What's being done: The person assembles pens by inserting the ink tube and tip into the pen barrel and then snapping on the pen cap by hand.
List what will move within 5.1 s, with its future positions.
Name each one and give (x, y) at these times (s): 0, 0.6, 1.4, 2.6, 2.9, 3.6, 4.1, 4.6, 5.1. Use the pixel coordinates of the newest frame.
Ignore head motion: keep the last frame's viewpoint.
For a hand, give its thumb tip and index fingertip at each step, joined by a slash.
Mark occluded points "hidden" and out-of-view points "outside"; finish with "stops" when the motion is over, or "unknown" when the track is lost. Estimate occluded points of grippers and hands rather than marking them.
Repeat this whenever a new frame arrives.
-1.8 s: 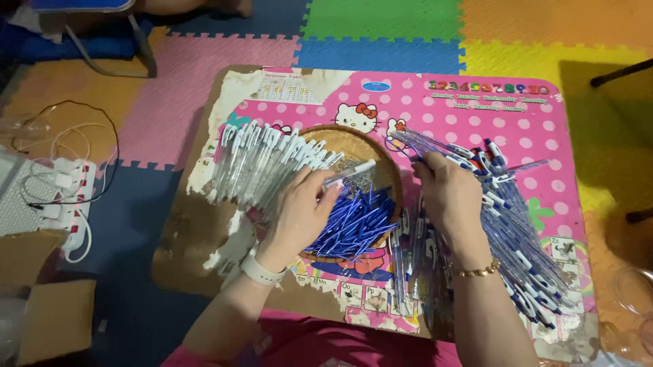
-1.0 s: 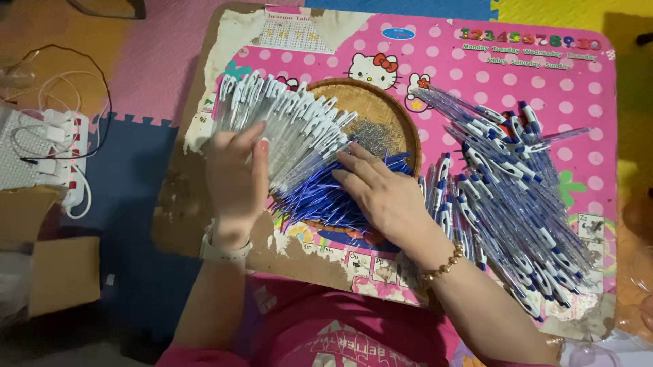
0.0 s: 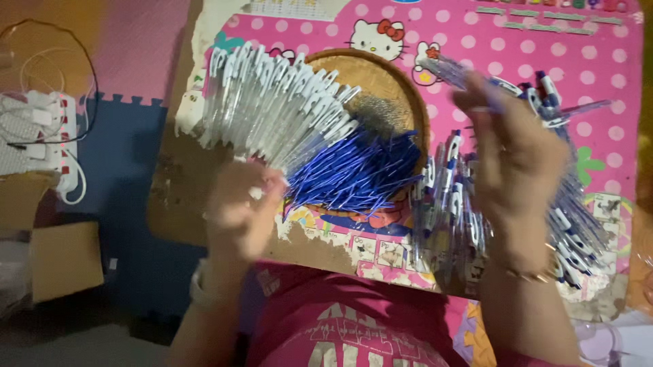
blue ink tube: (494, 102) (577, 204) hidden (485, 140) (489, 122) (483, 130) (475, 122) (466, 122) (455, 122)
clear pen barrel with white clip: hidden hidden hidden (390, 130) (393, 139) (391, 136) (400, 144) stops
left hand: (276, 180)/(277, 178) (291, 212)/(289, 199) (320, 171)/(322, 166) (395, 114)/(400, 85) (393, 124)/(401, 97) (393, 130)/(400, 106) (399, 142)/(401, 114) (399, 137)/(401, 105) (400, 135)/(399, 103)
right hand: (478, 108)/(474, 78) (557, 204)/(546, 181) (490, 113)/(500, 128) (604, 97)/(472, 116) (441, 116)/(448, 110) (436, 118)/(444, 115) (430, 123)/(443, 121) (426, 122)/(442, 118) (421, 125)/(434, 120)

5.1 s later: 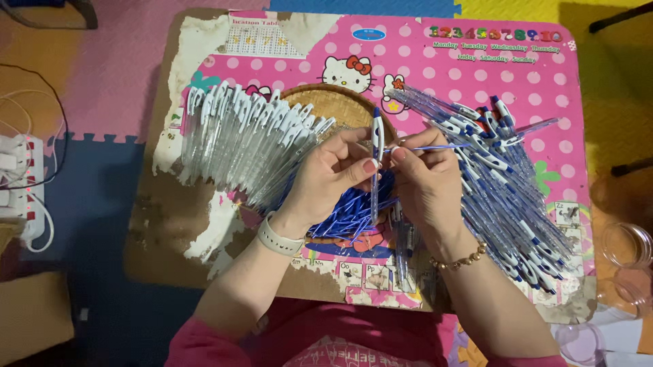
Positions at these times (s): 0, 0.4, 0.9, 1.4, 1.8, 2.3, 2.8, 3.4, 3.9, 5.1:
blue ink tube: (424, 148) (422, 149) (419, 150) (426, 155) (424, 156) (442, 130) (454, 129) (450, 127) (405, 134) (425, 128)
clear pen barrel with white clip: (375, 167) (379, 170) (378, 169) (381, 171) (381, 171) (364, 163) (375, 165) (344, 158) (385, 164) hidden
blue ink tube with push button: hidden hidden hidden hidden hidden hidden (420, 140) (401, 152) hidden (376, 146)
left hand: (376, 163)/(372, 133) (379, 168)/(377, 139) (375, 165)/(374, 140) (377, 164)/(371, 145) (380, 166)/(372, 143) (372, 162)/(376, 139) (372, 165)/(392, 150) (347, 162)/(362, 151) (385, 150)/(387, 151) (265, 135)/(271, 119)
right hand: (394, 153)/(405, 147) (398, 155)/(405, 149) (392, 154)/(402, 149) (393, 153)/(408, 153) (395, 153)/(407, 151) (419, 137)/(411, 114) (422, 128)/(414, 142) (435, 120)/(421, 126) (398, 140)/(388, 150) (399, 134)/(401, 133)

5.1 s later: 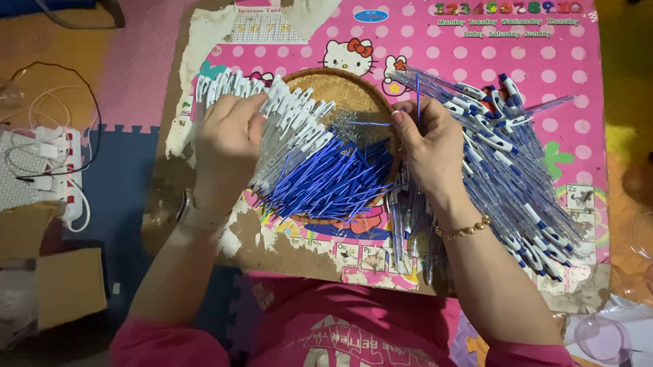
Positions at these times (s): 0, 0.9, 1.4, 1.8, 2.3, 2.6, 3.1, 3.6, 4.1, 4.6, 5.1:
blue ink tube: (418, 105) (412, 101) hidden hidden hidden (567, 181) hidden hidden hidden hidden hidden
clear pen barrel with white clip: hidden hidden hidden hidden hidden hidden hidden hidden hidden (450, 111) (331, 110)
small bunch of assembled pens: (410, 217) (410, 217) (410, 217) (410, 217) (410, 217) (410, 217) (410, 217) (419, 204) (438, 206) (415, 205) (415, 205)
left hand: (259, 115)/(264, 99) (353, 130)/(350, 124) (309, 120)/(315, 103) (262, 208)/(262, 195) (271, 210)/(266, 203) (269, 202)/(267, 200) (295, 207)/(291, 199) (399, 262)/(410, 228) (426, 236)/(438, 205) (381, 157)/(401, 158) (333, 118)/(337, 121)
right hand: (391, 112)/(394, 111) (394, 116)/(399, 112) (363, 147)/(363, 129) (310, 180)/(301, 172) (498, 113)/(475, 116) (544, 180)/(525, 166) (457, 183)/(466, 169) (494, 201)/(510, 181) (463, 127)/(468, 114) (427, 119)/(444, 88) (379, 132)/(377, 102)

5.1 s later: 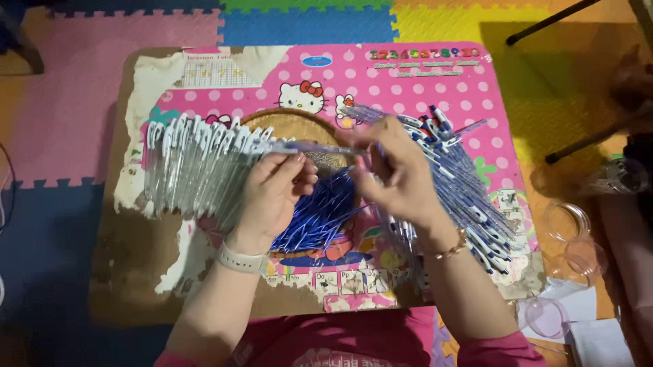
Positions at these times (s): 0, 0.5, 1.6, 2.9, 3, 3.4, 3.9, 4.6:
blue ink tube: hidden hidden (373, 154) (378, 171) (378, 171) (384, 158) (392, 141) (402, 141)
clear pen barrel with white clip: (301, 148) (300, 154) (333, 176) (332, 177) (333, 178) (326, 172) (333, 167) (331, 165)
blue ink tube with push button: hidden hidden hidden hidden (323, 146) (335, 136) (362, 150) (360, 149)
left hand: (301, 155)/(305, 157) (311, 158)/(318, 147) (347, 182)/(340, 164) (343, 181)/(333, 165) (342, 181)/(332, 166) (332, 178)/(332, 162) (325, 174)/(330, 162) (325, 176)/(324, 168)
right hand: (349, 164)/(344, 139) (356, 162)/(350, 174) (352, 163)/(358, 156) (350, 165)/(364, 167) (350, 165)/(363, 167) (385, 134)/(356, 145) (377, 136)/(361, 141) (380, 134)/(374, 127)

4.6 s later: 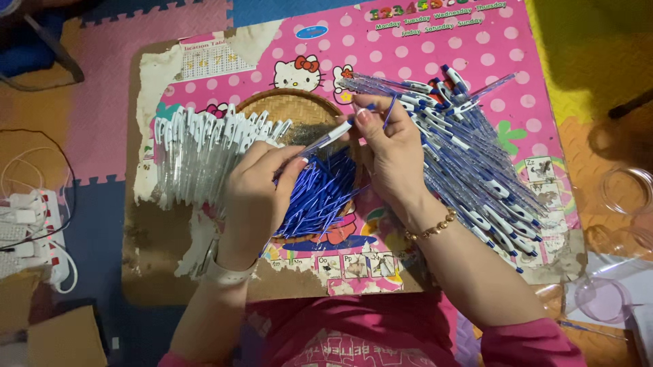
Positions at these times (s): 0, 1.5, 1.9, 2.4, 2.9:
blue ink tube: (389, 113) (398, 101) (422, 99) (433, 91) (424, 95)
clear pen barrel with white clip: (311, 148) (299, 153) (282, 145) (251, 148) hidden
blue ink tube with push button: (342, 127) (336, 126) (361, 115) (362, 114) (352, 116)
left hand: (305, 160)/(304, 152) (284, 164)/(289, 161) (272, 157)/(272, 147) (239, 154)/(236, 147) (227, 174)/(221, 163)
right hand: (361, 108)/(358, 100) (373, 99)/(363, 96) (408, 93)/(396, 91) (419, 83)/(408, 84) (408, 87)/(398, 81)

